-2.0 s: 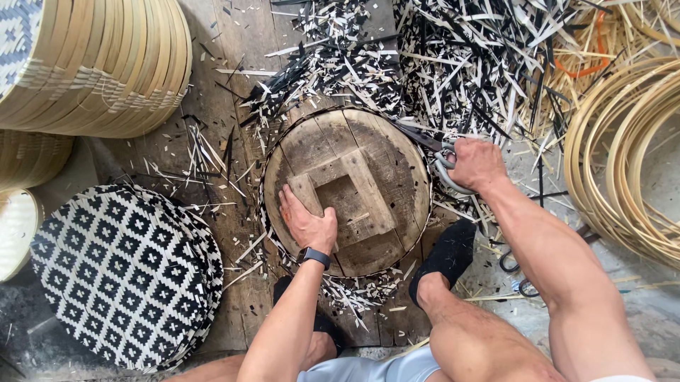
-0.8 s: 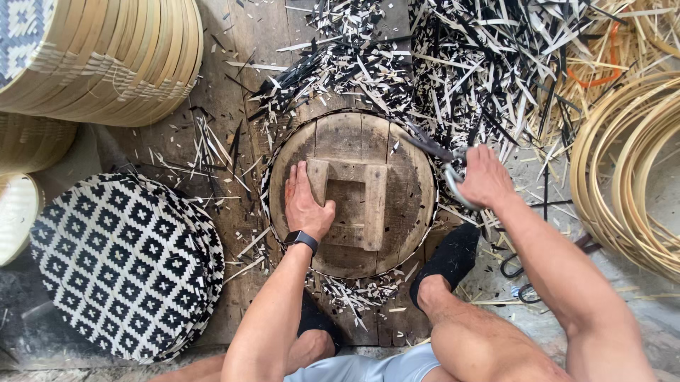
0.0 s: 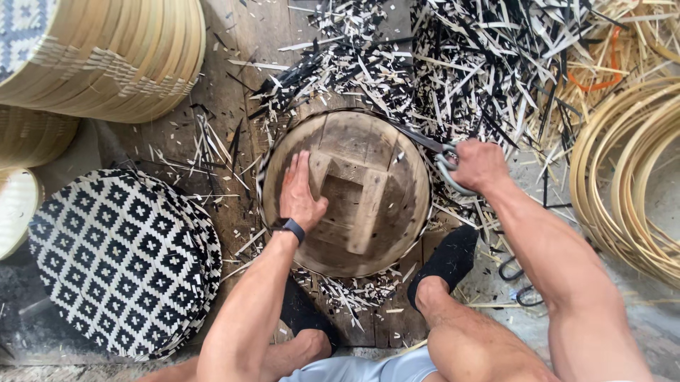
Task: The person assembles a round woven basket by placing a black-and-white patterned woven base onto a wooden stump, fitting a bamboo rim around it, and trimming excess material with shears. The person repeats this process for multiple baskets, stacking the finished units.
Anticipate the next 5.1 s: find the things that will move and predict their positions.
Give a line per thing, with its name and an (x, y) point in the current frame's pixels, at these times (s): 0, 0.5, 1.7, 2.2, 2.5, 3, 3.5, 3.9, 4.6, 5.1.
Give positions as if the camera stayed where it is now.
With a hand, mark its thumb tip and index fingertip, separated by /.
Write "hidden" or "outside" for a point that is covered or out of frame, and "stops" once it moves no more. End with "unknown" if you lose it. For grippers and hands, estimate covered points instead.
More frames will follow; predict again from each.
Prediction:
grey-handled metal shears: (440, 153) (432, 160) (434, 153) (449, 168) (432, 151) (424, 142) (426, 146) (434, 158) (427, 149) (426, 156)
left hand: (320, 196)/(303, 148) (324, 186)/(319, 142) (321, 214)/(279, 195) (316, 212)/(287, 175) (318, 209)/(287, 172) (318, 211)/(288, 171) (318, 210)/(299, 162) (321, 205)/(266, 206) (328, 220)/(272, 203) (325, 220)/(276, 189)
right hand: (447, 161)/(464, 165) (439, 165)/(458, 165) (444, 162)/(458, 155) (455, 168)/(467, 170) (433, 158)/(451, 149) (428, 145)/(443, 140) (433, 151)/(445, 137) (434, 169)/(457, 155) (432, 157)/(442, 145) (419, 163)/(441, 153)

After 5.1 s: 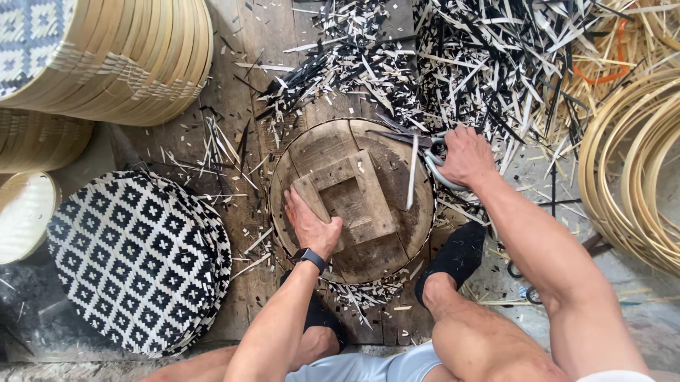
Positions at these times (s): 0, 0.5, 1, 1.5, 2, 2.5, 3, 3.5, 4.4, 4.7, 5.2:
grey-handled metal shears: (429, 146) (424, 148) (497, 141) (504, 167) stops
round wooden mold with handle: (352, 201) (348, 204) (350, 205) (358, 204) (365, 194) (333, 252) (352, 213) (365, 176) (367, 169) (363, 178) (327, 165)
black-and-white woven tray with bamboo rim: (352, 202) (348, 205) (350, 206) (358, 203) (366, 193) (334, 252) (352, 213) (365, 176) (365, 171) (360, 181) (301, 169)
left hand: (335, 218)/(287, 187) (330, 217)/(288, 179) (320, 200)/(287, 174) (414, 147)/(403, 138) (413, 122)/(398, 114) (290, 188)/(269, 190) (277, 204)/(280, 211) (322, 227)/(314, 227) (345, 248)/(342, 245) (306, 224)/(308, 223) (252, 213)/(250, 200)
right hand: (428, 159)/(451, 149) (423, 161)/(446, 150) (483, 165)/(524, 144) (430, 200)/(435, 197) (427, 193)/(450, 170) (434, 220)/(446, 211) (431, 223)/(432, 225) (451, 187)/(452, 178) (445, 194)/(440, 195) (430, 189)/(444, 175) (325, 154)/(330, 136)

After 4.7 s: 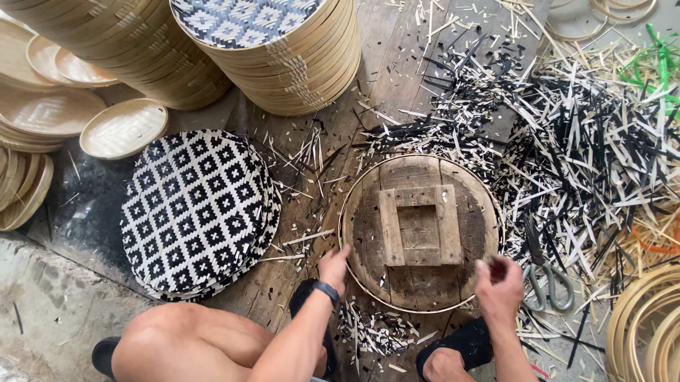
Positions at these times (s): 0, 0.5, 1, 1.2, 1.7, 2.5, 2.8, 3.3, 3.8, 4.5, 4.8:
round wooden mold with handle: (421, 232) (437, 197) (497, 230) (518, 294) (460, 224) (444, 223) stops
black-and-white woven tray with bamboo rim: (421, 232) (429, 189) (525, 183) (482, 173) (390, 131) (460, 201) (463, 197) (462, 102) outside outside outside
left hand: (349, 249)/(347, 250) (380, 201)/(367, 194) (457, 192)/(440, 166) (422, 157)/(405, 137) (304, 74)/(302, 78) (486, 266)/(478, 239) (446, 299)/(461, 280) (367, 164)/(379, 160) (260, 30)/(274, 17) (259, 38)/(270, 40) (271, 46)/(280, 26)
right hand: (479, 265)/(492, 261) (440, 189)/(439, 181) (516, 251)/(508, 239) (544, 293)/(528, 274) (509, 254)/(480, 236) (492, 304)/(487, 300) (489, 302)/(484, 300) (487, 299)/(486, 300) (487, 301)/(486, 304) (490, 297)/(486, 298) (491, 295)/(488, 297)

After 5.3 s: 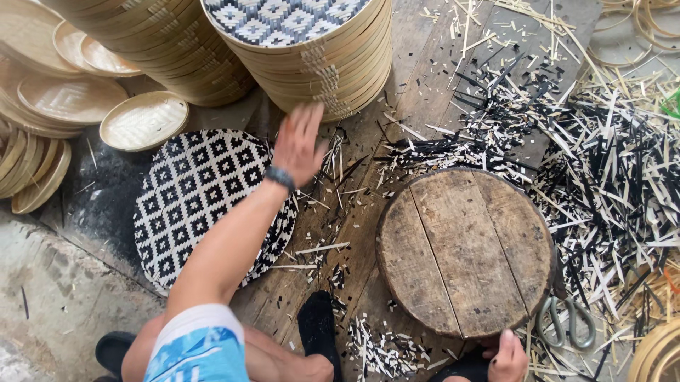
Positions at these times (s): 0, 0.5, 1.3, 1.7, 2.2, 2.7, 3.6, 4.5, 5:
black-and-white round woven mat: (212, 210) (200, 218) (386, 245) (450, 245) (459, 243) (461, 237) (468, 253) (474, 257) (474, 257)
left hand: (325, 142)/(317, 103) (255, 269)/(235, 244) (378, 335)/(399, 312) (385, 302)/(389, 266) (369, 218)/(353, 202) (369, 238)/(327, 226) (388, 320)/(390, 321) outside outside
right hand: (508, 330)/(492, 335) (455, 331)/(438, 346) (534, 333)/(504, 320) (524, 313)/(525, 309) (531, 301)/(534, 296) (532, 295)/(536, 287) outside outside outside

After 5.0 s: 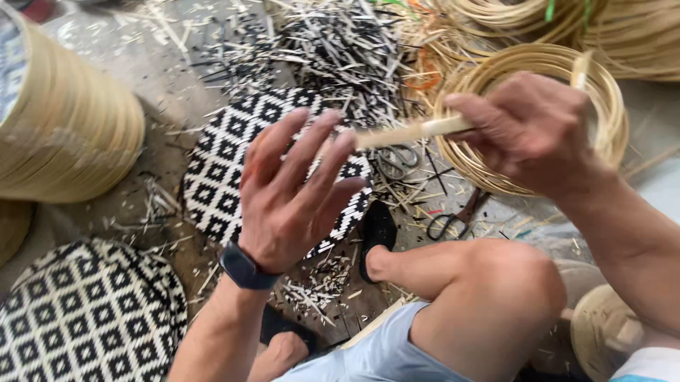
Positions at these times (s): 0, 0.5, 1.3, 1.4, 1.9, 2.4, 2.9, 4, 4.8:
bamboo rim hoop: (467, 129) (331, 258) (315, 257) (319, 255) (265, 187) (240, 163) (342, 241) (158, 141) (248, 172)
left hand: (346, 180)/(338, 143) (177, 209)/(252, 226) (195, 230)/(212, 251) (192, 228)/(209, 249) (129, 238)/(159, 247) (120, 246)/(151, 248) (210, 212)/(241, 214) (62, 153)/(90, 140) (113, 212)/(130, 224)
right hand: (450, 132)/(452, 99) (234, 235)/(276, 192) (241, 186)/(287, 182) (246, 186)/(293, 187) (339, 89)/(342, 116) (341, 92)/(333, 98) (236, 184)/(274, 153) (233, 263)/(228, 218) (337, 97)/(329, 114)

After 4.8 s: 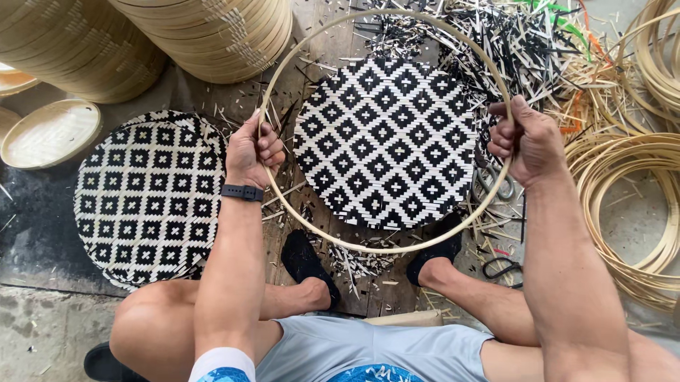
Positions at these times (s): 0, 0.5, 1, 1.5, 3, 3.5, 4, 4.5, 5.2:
black-and-white round woven mat: (385, 143) (385, 143) (385, 143) (385, 143) (383, 130) (385, 133) (379, 119) (384, 136) (388, 147)
bamboo rim hoop: (387, 131) (385, 114) (386, 139) (384, 145) (383, 138) (383, 139) (381, 135) (383, 153) (383, 161)
left hand: (254, 111)/(264, 128) (281, 115)/(286, 118) (308, 146)/(303, 138) (309, 151)/(302, 146) unknown
right hand: (518, 98)/(496, 110) (476, 131)/(480, 125) (457, 156)/(463, 154) (454, 160)/(459, 159) (376, 202)/(362, 173) (345, 206)/(359, 177) (390, 111)/(399, 103) (421, 91)/(424, 97) (449, 126)/(446, 143)

